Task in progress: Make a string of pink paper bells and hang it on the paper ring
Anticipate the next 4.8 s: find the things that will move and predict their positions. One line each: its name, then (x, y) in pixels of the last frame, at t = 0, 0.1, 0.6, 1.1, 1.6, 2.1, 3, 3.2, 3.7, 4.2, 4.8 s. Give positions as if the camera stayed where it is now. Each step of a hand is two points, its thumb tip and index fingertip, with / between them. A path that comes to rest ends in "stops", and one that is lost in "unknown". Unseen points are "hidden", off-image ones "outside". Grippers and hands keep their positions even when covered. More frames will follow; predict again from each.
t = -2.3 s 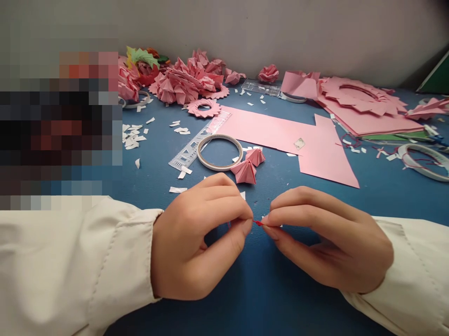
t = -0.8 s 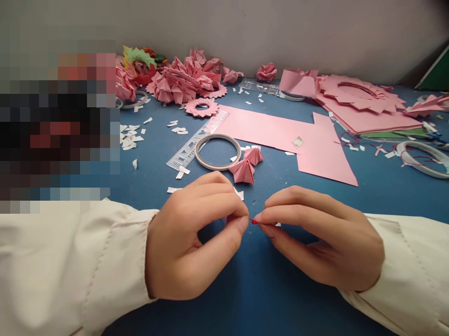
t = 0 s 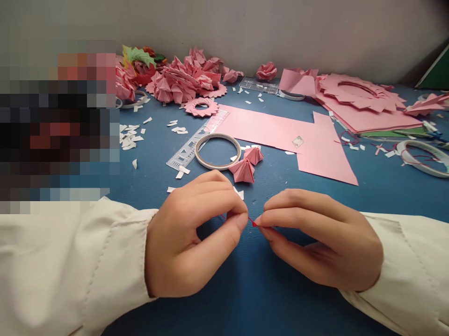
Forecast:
thin red string: (253, 222) (252, 223) (250, 220) (256, 225) (255, 229) (252, 225) (264, 241) (252, 219) (259, 222) (263, 236) (261, 229)
left hand: (239, 212)/(241, 235) (239, 211)/(241, 235) (238, 212)/(240, 233) (248, 240)/(221, 261) (241, 244)/(214, 266) (239, 240)/(217, 258) (249, 248)/(282, 259) (260, 232)/(292, 236) (246, 227)/(255, 237) (259, 241)/(260, 266) (255, 239)/(264, 268)
right hand: (267, 222)/(261, 228) (267, 223)/(260, 229) (266, 225)/(261, 232) (269, 213)/(265, 220) (269, 216)/(266, 226) (262, 231)/(247, 215) (258, 226)/(252, 226) (262, 225)/(255, 230) (266, 236)/(263, 245) (271, 239)/(269, 246) (267, 234)/(261, 236)

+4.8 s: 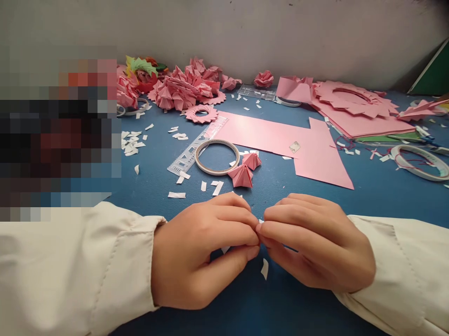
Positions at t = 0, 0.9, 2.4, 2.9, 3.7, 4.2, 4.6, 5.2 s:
thin red string: (259, 233) hidden (263, 229) (258, 227) (252, 213) (255, 219) stops
left hand: (253, 243)/(262, 271) (255, 242)/(262, 269) (254, 233)/(258, 236) (247, 236)/(256, 240) (245, 218)/(245, 233) (247, 221)/(249, 237) stops
right hand: (265, 238)/(259, 240) (263, 247)/(254, 253) (269, 227)/(268, 233) (267, 230)/(265, 232) (266, 229)/(262, 233) (267, 219)/(258, 215) (265, 218)/(258, 218) (263, 220)/(259, 220)

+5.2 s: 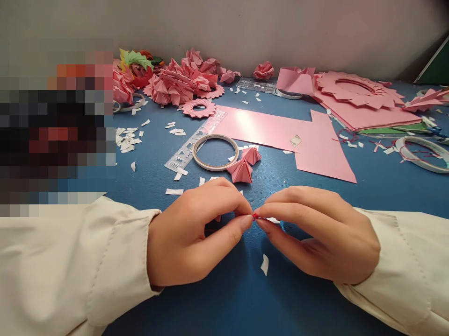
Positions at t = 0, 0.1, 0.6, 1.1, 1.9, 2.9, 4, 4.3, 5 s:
thin red string: (255, 217) (255, 217) (255, 215) (254, 216) (256, 220) (252, 224) (253, 229) (255, 227) (256, 225)
left hand: (247, 217)/(247, 235) (248, 218)/(248, 234) (242, 215)/(244, 237) (248, 219)/(252, 232) (245, 229)/(251, 244) (244, 226)/(248, 249) (239, 228)/(243, 246) (245, 226)/(246, 245) (245, 224)/(245, 244)
right hand: (262, 216)/(258, 216) (263, 217)/(259, 218) (266, 212)/(263, 215) (265, 218)/(262, 215) (264, 222)/(263, 223) (269, 227)/(251, 221) (265, 231)/(263, 230) (262, 229)/(257, 225) (263, 226)/(258, 223)

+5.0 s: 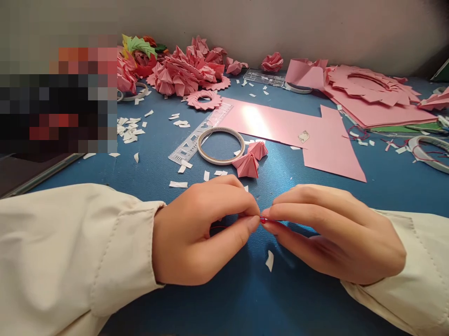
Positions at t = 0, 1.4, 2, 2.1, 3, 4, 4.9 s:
left hand: (253, 218)/(252, 238) (249, 224)/(255, 249) (256, 223)/(254, 242) (256, 223)/(253, 241) (253, 224)/(268, 228) (255, 216)/(260, 225) (257, 214)/(256, 223)
right hand: (270, 221)/(266, 218) (270, 223)/(268, 228) (275, 222)/(271, 229) (273, 220)/(271, 228) (271, 222)/(268, 227) (273, 223)/(270, 226) (272, 217)/(267, 220)

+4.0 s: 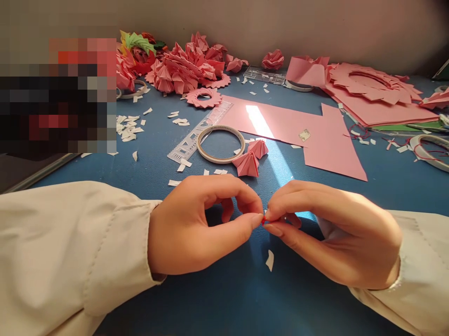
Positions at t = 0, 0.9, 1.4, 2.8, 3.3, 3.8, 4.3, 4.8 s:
left hand: (255, 216)/(261, 225) (257, 213)/(256, 222) (256, 216)/(265, 225) (251, 217)/(259, 223) (253, 215)/(258, 221) (254, 214)/(260, 220) (264, 214)/(261, 221) (262, 213)/(263, 221)
right hand: (274, 223)/(270, 226) (273, 216)/(268, 219) (271, 217)/(271, 224) (276, 220)/(273, 222) (272, 218)/(272, 225) (272, 219)/(269, 219) stops

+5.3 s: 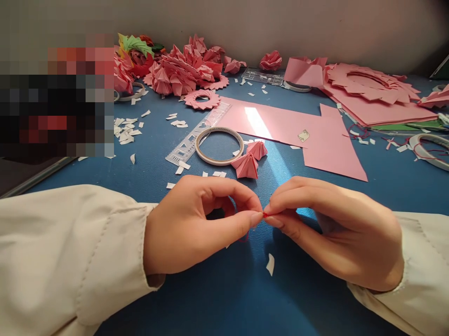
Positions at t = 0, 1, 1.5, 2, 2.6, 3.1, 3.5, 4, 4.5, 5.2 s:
thin red string: (265, 215) (266, 224) (265, 221) (264, 219) (244, 249) (266, 224) stops
left hand: (259, 216)/(261, 223) (264, 226)/(264, 237) (266, 217)/(264, 232) (264, 218)/(265, 230) (268, 228)/(268, 236) (266, 224)/(266, 237) (265, 222)/(271, 235) (264, 223)/(263, 234) (261, 221)/(262, 231) (254, 219)/(261, 228)
right hand: (271, 214)/(270, 220) (265, 222)/(267, 231) (265, 223)/(268, 224) (265, 218)/(270, 226) (265, 229)/(272, 236) (265, 227)/(269, 231) (265, 227)/(273, 233) (267, 228)/(274, 236) (267, 227)/(275, 237) (269, 226)/(268, 233)

